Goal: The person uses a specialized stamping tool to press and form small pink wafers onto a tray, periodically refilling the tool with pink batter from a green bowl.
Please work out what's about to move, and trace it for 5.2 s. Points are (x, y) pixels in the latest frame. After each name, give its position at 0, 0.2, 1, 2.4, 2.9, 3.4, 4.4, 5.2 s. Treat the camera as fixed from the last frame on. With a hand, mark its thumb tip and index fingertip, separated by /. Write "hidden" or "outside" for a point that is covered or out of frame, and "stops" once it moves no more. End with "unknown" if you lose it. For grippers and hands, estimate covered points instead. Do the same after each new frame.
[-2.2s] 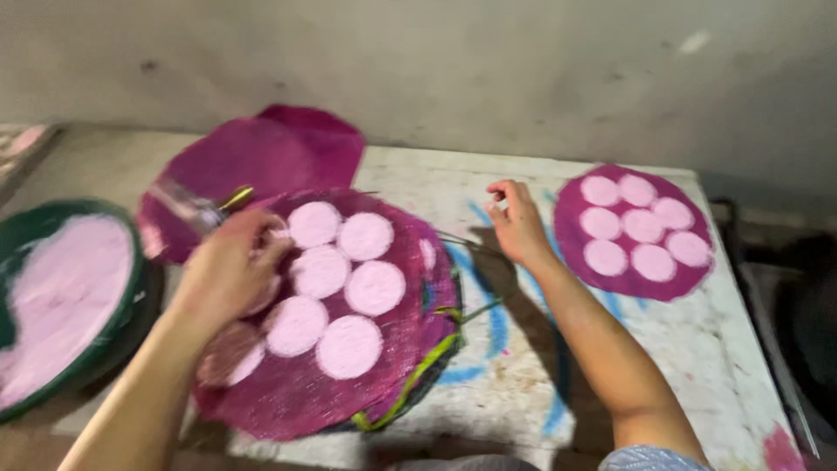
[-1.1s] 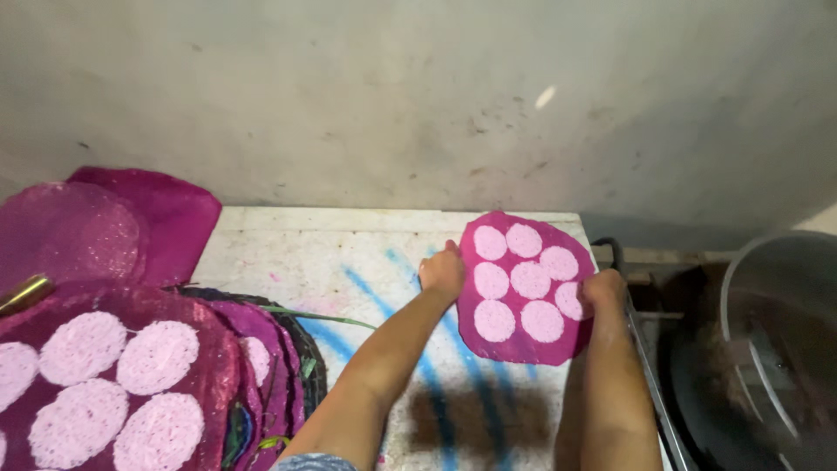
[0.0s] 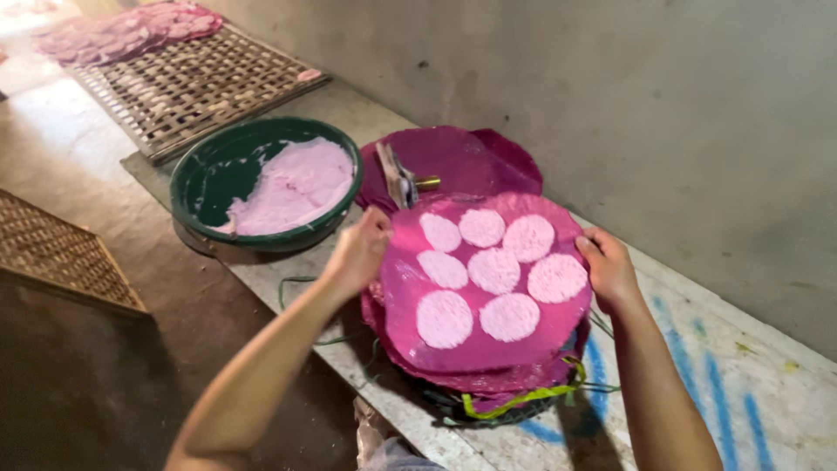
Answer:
magenta mesh sheet with eight pink wafers: (487, 281) (492, 285) (517, 303) (666, 438) outside outside hidden hidden
steamer rack of stacked sheets with string handles: (481, 327) (481, 327) (496, 317) outside outside outside hidden hidden
left hand: (389, 222)/(390, 222) (386, 258)/(377, 252) (293, 305)/(286, 301) (700, 48)/(710, 46) unknown
right hand: (578, 241)/(573, 245) (589, 259)/(584, 258) (657, 346)/(675, 355) outside unknown

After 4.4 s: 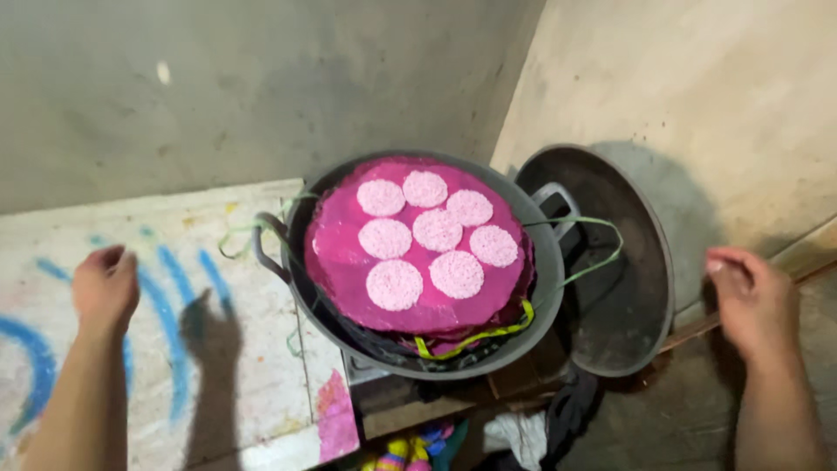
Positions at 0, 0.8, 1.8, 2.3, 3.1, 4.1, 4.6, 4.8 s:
large domed metal lid: (608, 259) (631, 236) (593, 124) (478, 237) (464, 249) hidden hidden hidden
left hand: (140, 250)/(131, 250) (110, 463)/(99, 459) (246, 281)/(236, 250) (407, 331)/(384, 289) (390, 329)/(367, 288) outside outside outside
right hand: (697, 261)/(695, 249) (636, 196)/(629, 192) (632, 44)/(623, 17) (458, 170)/(449, 165) (445, 186)/(436, 162) (41, 450)/(64, 420) (30, 382)/(29, 378) (23, 402)/(21, 396)

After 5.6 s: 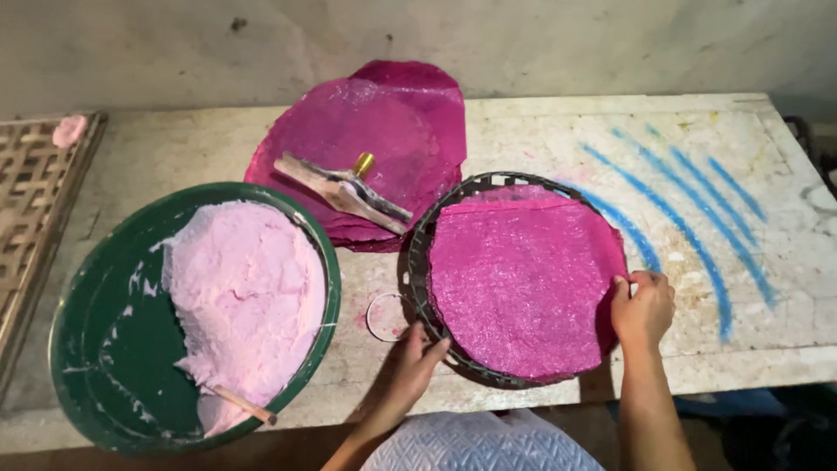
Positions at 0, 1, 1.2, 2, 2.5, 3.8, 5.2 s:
black basket tray with magenta liner: (517, 280) (532, 273) (532, 273) (532, 273) (532, 273) (589, 224) (702, 241)
white ring mold: (390, 317) (390, 317) (390, 317) (390, 317) (390, 317) (519, 231) (508, 247)
wooden dough press with brass nozzle: (345, 191) (345, 191) (385, 188) (469, 219) (476, 256) (772, 271) outside
left hand: (446, 344)/(441, 329) (448, 331)/(452, 315) (431, 331)/(428, 328) (367, 212)/(414, 192) (372, 219)/(412, 218) (508, 224)/(499, 209) (505, 217)/(511, 208)
right hand: (617, 282)/(631, 282) (504, 239)/(489, 221) (422, 210)/(425, 174) (542, 240)/(528, 294) (535, 262)/(561, 305) (691, 277)/(695, 267) (802, 332)/(798, 331)

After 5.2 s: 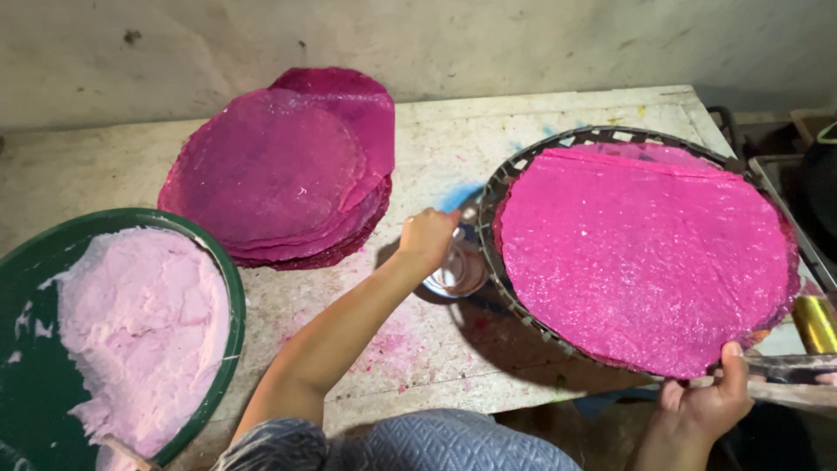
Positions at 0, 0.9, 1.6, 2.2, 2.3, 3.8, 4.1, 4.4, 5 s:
black basket tray with magenta liner: (638, 255) (593, 277) (536, 262) (437, 310) (420, 321) (369, 289) stops
white ring mold: (449, 266) (383, 244) (361, 332) stops
wooden dough press with brass nozzle: (804, 370) (804, 391) (704, 341) (607, 311) (588, 313) outside outside outside outside
wooden-handled spatula: (128, 454) (128, 454) (128, 454) (128, 454) (128, 454) (128, 454) (128, 454) (128, 454) (113, 419)
left hand: (444, 233)/(450, 223) (382, 278)/(381, 274) (412, 290)/(406, 267) (315, 340)/(302, 318) (323, 353)/(298, 327) outside outside outside/(7, 466) outside
right hand: (730, 348)/(727, 346) (704, 371)/(713, 343) (631, 335)/(638, 321) (554, 342)/(553, 325) (535, 348)/(533, 328) outside outside (184, 396)/(179, 352) (120, 417)/(139, 392)

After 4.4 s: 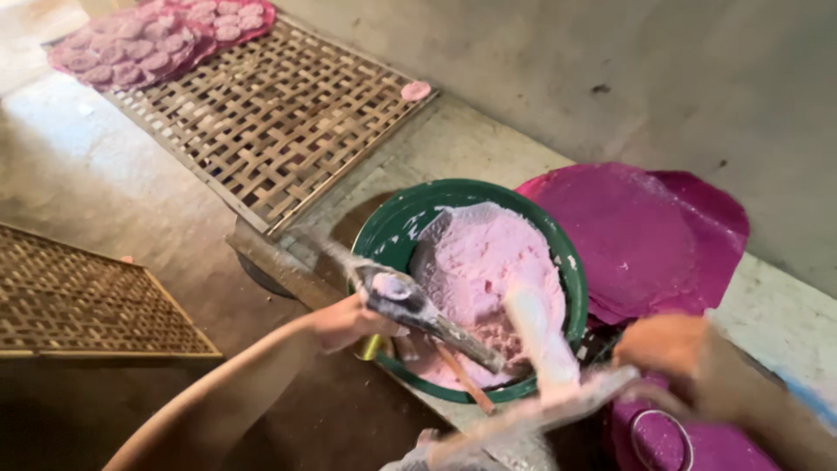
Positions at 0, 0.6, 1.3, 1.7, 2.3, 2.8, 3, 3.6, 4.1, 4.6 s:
wooden dough press with brass nozzle: (438, 327) (383, 242) (390, 269) (391, 259) (444, 287) (427, 236) (433, 240) (447, 274) (444, 272) (430, 246)
wooden-handled spatula: (462, 375) (462, 342) (498, 338) (536, 377) (498, 309) (487, 302) (504, 278) (486, 288) (476, 281) (475, 274)
left hand: (407, 338)/(430, 326) (416, 250)/(394, 219) (421, 267)/(396, 233) (418, 258)/(399, 234) (470, 306)/(460, 266) (433, 253)/(409, 200) (441, 250)/(414, 194) (464, 296)/(459, 269) (436, 259)/(459, 244) (439, 251)/(423, 210)
right hand: (622, 396)/(625, 359) (458, 342)/(470, 333) (544, 352)/(497, 331) (564, 390)/(531, 363) (509, 326)/(495, 302) (512, 335)/(500, 302) (520, 311)/(513, 285) (501, 299)/(496, 281) (502, 296)/(502, 284) (500, 303)/(485, 268)

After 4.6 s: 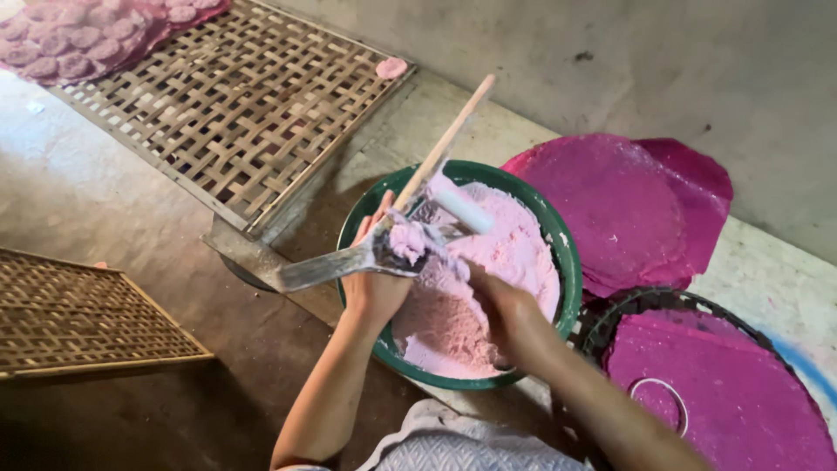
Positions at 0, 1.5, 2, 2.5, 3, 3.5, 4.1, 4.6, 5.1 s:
wooden dough press with brass nozzle: (403, 242) (684, 458) (755, 436) (737, 442) (687, 412) (691, 412) (671, 403) (681, 403) (742, 423)
wooden-handled spatula: (452, 266) (399, 337) stops
left hand: (413, 245)/(392, 204) (636, 453)/(634, 418) (718, 445)/(726, 409) (627, 348)/(668, 317) (575, 305)/(600, 302) (589, 309)/(613, 306) (577, 291)/(608, 298) (597, 294)/(618, 297) (634, 366)/(637, 349)
right hand: (480, 295)/(462, 259) outside outside outside (762, 454)/outside (753, 451)/outside (729, 450)/outside (735, 443)/outside outside

